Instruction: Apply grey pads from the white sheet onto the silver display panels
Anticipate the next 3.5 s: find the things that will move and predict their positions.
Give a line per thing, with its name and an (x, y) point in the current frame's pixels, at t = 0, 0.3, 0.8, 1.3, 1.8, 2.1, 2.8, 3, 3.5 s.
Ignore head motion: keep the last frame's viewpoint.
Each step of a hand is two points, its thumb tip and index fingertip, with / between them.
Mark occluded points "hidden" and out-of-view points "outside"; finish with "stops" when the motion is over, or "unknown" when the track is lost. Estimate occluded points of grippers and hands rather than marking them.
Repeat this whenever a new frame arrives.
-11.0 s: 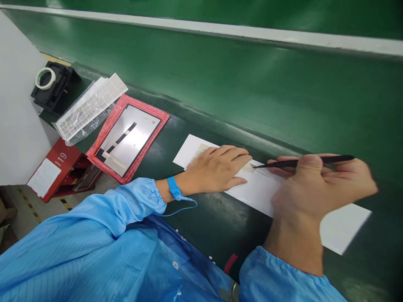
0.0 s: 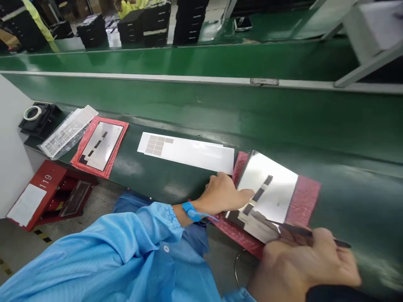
black tweezers: hidden hidden hidden (199, 152) (181, 149) stops
silver display panel on red bubble wrap: (266, 197) (234, 182) (95, 151) (103, 143) stops
left hand: (258, 196)/(237, 189) (246, 207)/(216, 195) (101, 151)/(98, 152) (157, 156)/(161, 148) (163, 161)/(169, 153) (163, 162)/(169, 154) stops

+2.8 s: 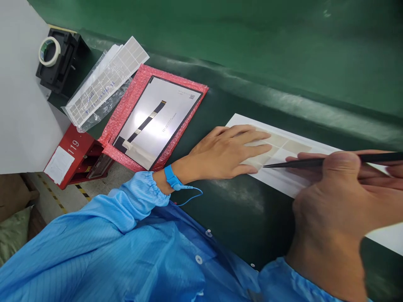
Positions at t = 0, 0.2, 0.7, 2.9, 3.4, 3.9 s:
small grey pad: (256, 162) (256, 162) (256, 162) hidden outside outside
left hand: (249, 165)/(265, 151) (248, 165)/(265, 151) (248, 168)/(266, 150) outside outside outside
right hand: (333, 164)/(353, 167) (332, 163)/(354, 163) (327, 163)/(346, 163) unknown

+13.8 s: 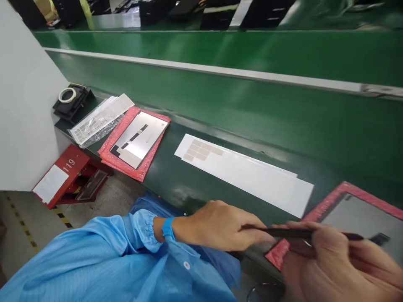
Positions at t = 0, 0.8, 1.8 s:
black tweezers: hidden (242, 155) (263, 163)
small grey pad: (200, 156) (200, 156) (221, 165)
left hand: (279, 247)/(273, 239) (204, 167)/(208, 155) (200, 167)/(204, 152)

